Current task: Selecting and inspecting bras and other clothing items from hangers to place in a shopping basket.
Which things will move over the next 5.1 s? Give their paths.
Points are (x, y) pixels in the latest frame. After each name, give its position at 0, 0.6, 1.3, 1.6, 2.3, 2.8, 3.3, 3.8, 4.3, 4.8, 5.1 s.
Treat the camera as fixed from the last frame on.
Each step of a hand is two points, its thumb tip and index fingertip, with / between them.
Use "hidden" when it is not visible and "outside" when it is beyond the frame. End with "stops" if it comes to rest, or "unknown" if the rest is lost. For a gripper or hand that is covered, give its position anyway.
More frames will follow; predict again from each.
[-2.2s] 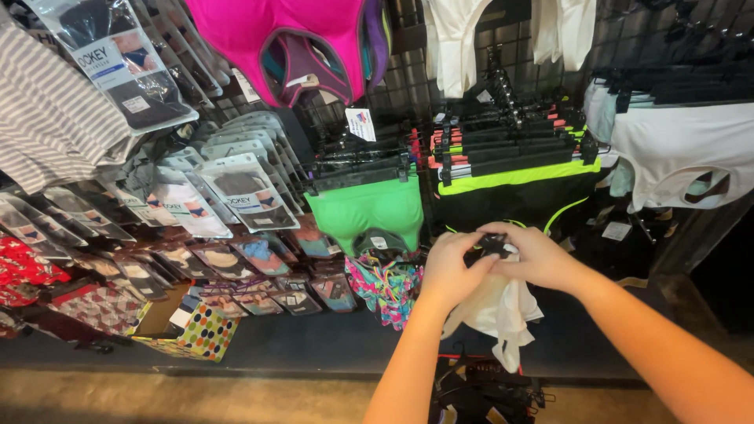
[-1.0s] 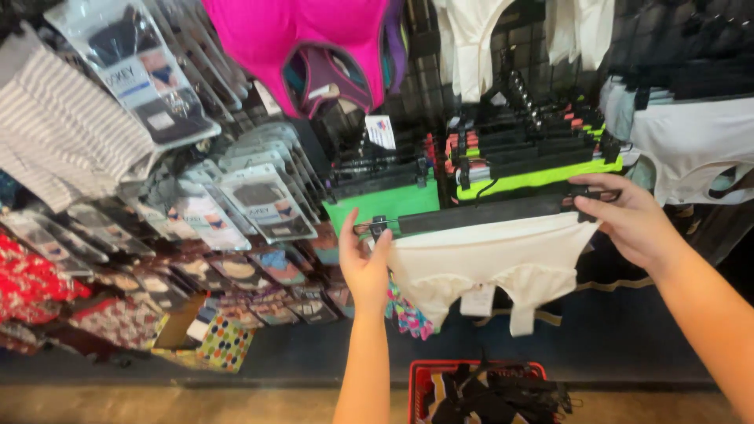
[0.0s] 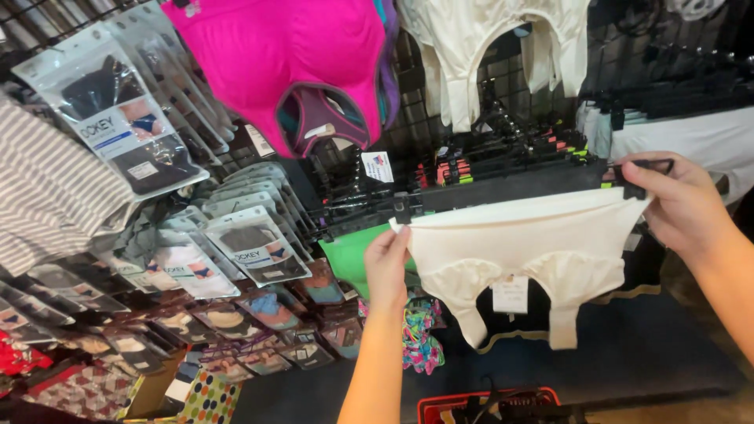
cream bra on clip hanger: (518, 241) (518, 252) (499, 297) (505, 323) (494, 321) (495, 331) (524, 313) (505, 278) (487, 254) (535, 152) (554, 54)
left hand: (402, 233)/(408, 228) (413, 236)/(419, 223) (469, 251)/(460, 242) (457, 264)/(452, 260) (447, 265)/(444, 260) (449, 274)/(441, 263) (471, 285)/(457, 280) (423, 274)/(428, 270) (396, 241)/(405, 239) (427, 143)/(422, 129) (438, 49)/(430, 42)
right hand: (633, 171)/(625, 160) (619, 192)/(601, 188) (468, 239)/(456, 223) (471, 249)/(465, 238) (465, 262)/(462, 245) (462, 283)/(453, 257) (463, 299)/(444, 262) (455, 273)/(459, 247) (544, 215)/(552, 180) (621, 80)/(624, 60) outside

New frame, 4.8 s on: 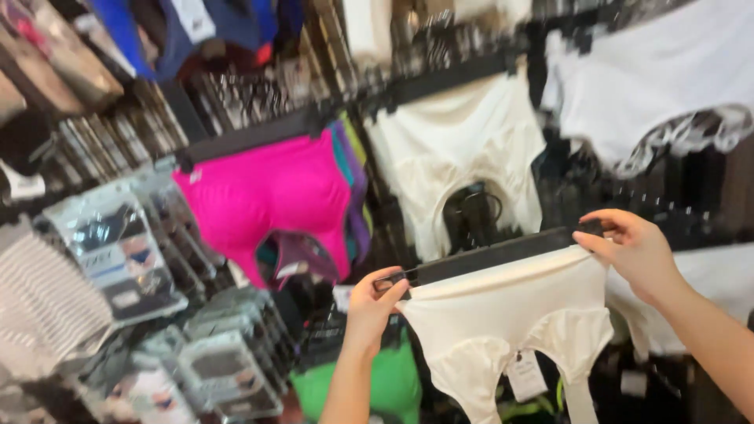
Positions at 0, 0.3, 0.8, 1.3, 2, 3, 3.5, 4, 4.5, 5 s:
cream bra on clip hanger: (509, 304) (518, 214) (510, 116) (483, 134) (481, 146) (481, 146) hidden hidden hidden hidden
left hand: (402, 287)/(399, 271) (413, 204)/(407, 196) (406, 87)/(405, 97) (387, 109)/(383, 113) (435, 206)/(432, 202) unknown
right hand: (583, 242)/(583, 224) (585, 151)/(586, 133) (572, 48)/(573, 34) (538, 63)/(537, 55) (541, 167)/(563, 120) outside outside outside outside outside

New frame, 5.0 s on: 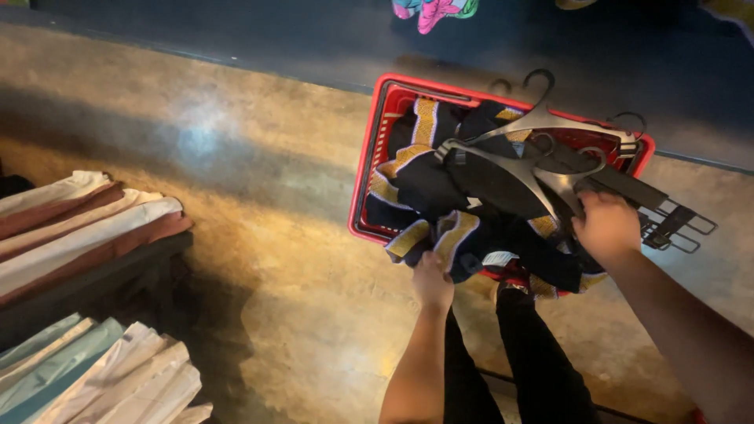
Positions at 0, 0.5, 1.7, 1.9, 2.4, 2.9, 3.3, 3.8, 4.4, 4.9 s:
black bra with gold band: (448, 241) (443, 259) (503, 389) outside (414, 391) (400, 359) (441, 362) outside hidden hidden
black plastic hanger: (536, 174) (522, 170) hidden hidden outside outside outside hidden hidden hidden
left hand: (442, 274)/(438, 260) (455, 308)/(446, 306) outside outside (274, 364)/(271, 335) (271, 270)/(279, 250) (361, 265)/(373, 257) (477, 298)/(468, 260) (421, 159)/(345, 179) (419, 102)/(423, 120)
right hand: (579, 221)/(585, 196) (539, 229)/(553, 202) (513, 265)/(518, 239) (523, 278)/(530, 247) (676, 314)/(700, 271) outside outside unknown

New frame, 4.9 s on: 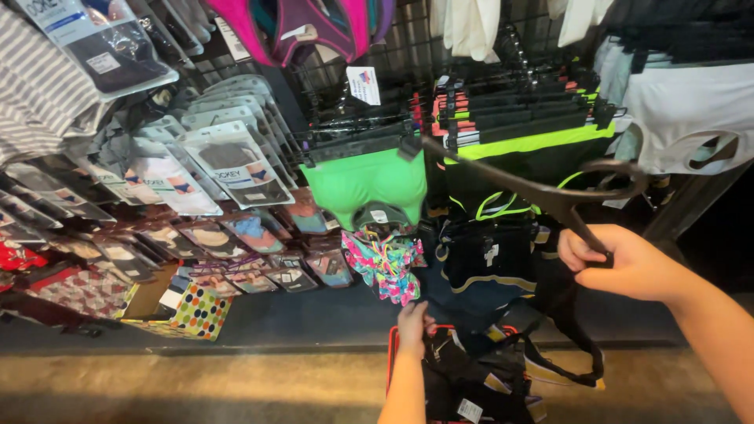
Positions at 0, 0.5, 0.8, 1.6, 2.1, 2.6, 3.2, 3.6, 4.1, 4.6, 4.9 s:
black bra with gold band: (512, 336) (489, 334) (492, 335) (496, 307) (499, 301) (491, 294) (493, 315) (486, 306) (492, 319) (493, 315) (499, 321)
black plastic hanger: (551, 200) (535, 259) (501, 281) (480, 252) (480, 238) (474, 248) (475, 248) (476, 247) (479, 252) stops
left hand: (420, 303)/(423, 309) (383, 269)/(387, 256) (406, 264)/(409, 245) (428, 262)/(431, 241) (438, 262)/(429, 233) (432, 252)/(430, 243) (423, 268)/(416, 256) (429, 264)/(428, 252) (427, 269)/(427, 254) (423, 270)/(420, 257) (421, 271)/(419, 260)
right hand: (584, 280)/(604, 261) (594, 287)/(609, 303) (560, 299)/(579, 315) (526, 269)/(546, 289) (524, 254)/(545, 270) (524, 259)/(547, 272) (529, 256)/(554, 267) (530, 255)/(553, 267) (533, 260)/(555, 270) stops

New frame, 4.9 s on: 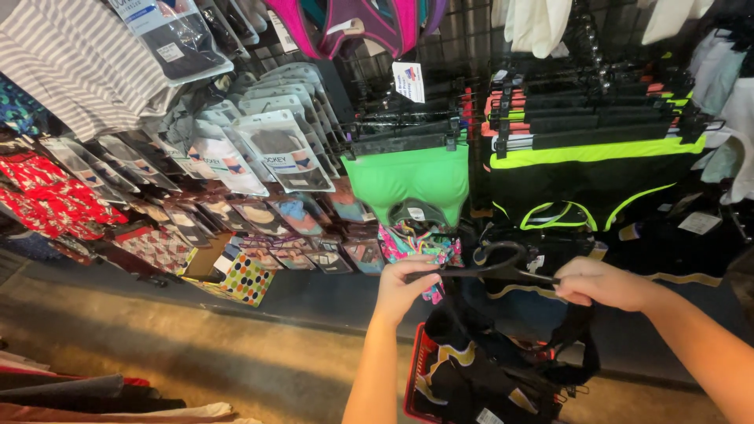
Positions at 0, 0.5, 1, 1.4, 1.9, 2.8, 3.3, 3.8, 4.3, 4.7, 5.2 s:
black bra with gold band: (509, 344) (510, 312) (477, 308) (512, 310) (501, 310) (527, 332) (518, 323) (517, 330) (509, 328) (511, 339) (511, 328)
black plastic hanger: (497, 270) (503, 246) (462, 209) (476, 249) (516, 250) (560, 258) (568, 263) (562, 268) (569, 275) (571, 274) (568, 281)
left hand: (435, 280)/(435, 268) (437, 266)/(439, 256) (411, 254)/(409, 242) (416, 276)/(415, 266) (451, 277)/(452, 268) (469, 276)/(475, 266) (485, 281)/(486, 267) (482, 286)/(484, 273) (485, 285)/(483, 277) (487, 286)/(485, 275) (475, 276)/(467, 259)
right hand: (561, 285)/(587, 301) (556, 267)/(567, 276) (552, 282)/(541, 263) (604, 241)/(599, 210) (564, 240)/(541, 225) (494, 274)/(488, 268) (492, 276)/(497, 277) (493, 286)/(497, 278) (495, 280)/(496, 279) (493, 280)/(492, 279) (500, 285)/(498, 278)

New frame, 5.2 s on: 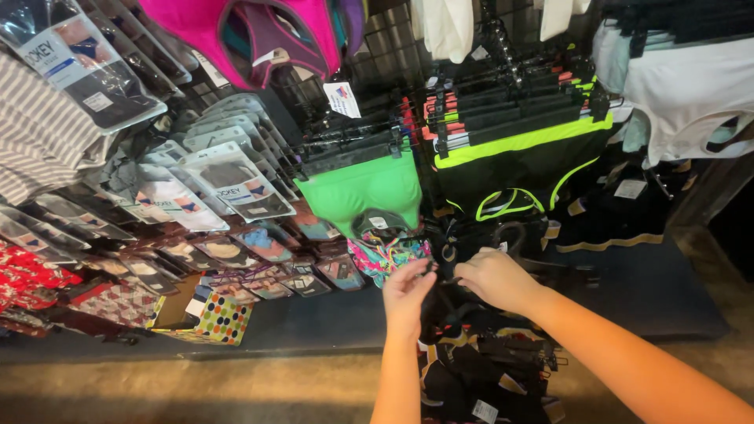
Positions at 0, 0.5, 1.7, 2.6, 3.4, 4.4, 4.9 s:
black bra with gold band: (477, 318) (465, 314) (518, 351) (478, 336) (462, 325) (486, 332) (479, 339)
black plastic hanger: (518, 261) (525, 240) (545, 251) (472, 281) (516, 280) (535, 282) (522, 278)
left hand: (434, 276)/(425, 260) (420, 279)/(414, 266) (515, 324)/(508, 326) (462, 280)/(472, 264) (381, 286)/(373, 278) (444, 301)/(451, 271) (450, 294)/(460, 274)
right hand: (459, 279)/(456, 273) (520, 210)/(519, 211) (542, 259)/(531, 255) (465, 289)/(465, 285) (529, 287)/(521, 273) (478, 289)/(474, 283) (463, 285)/(460, 278)

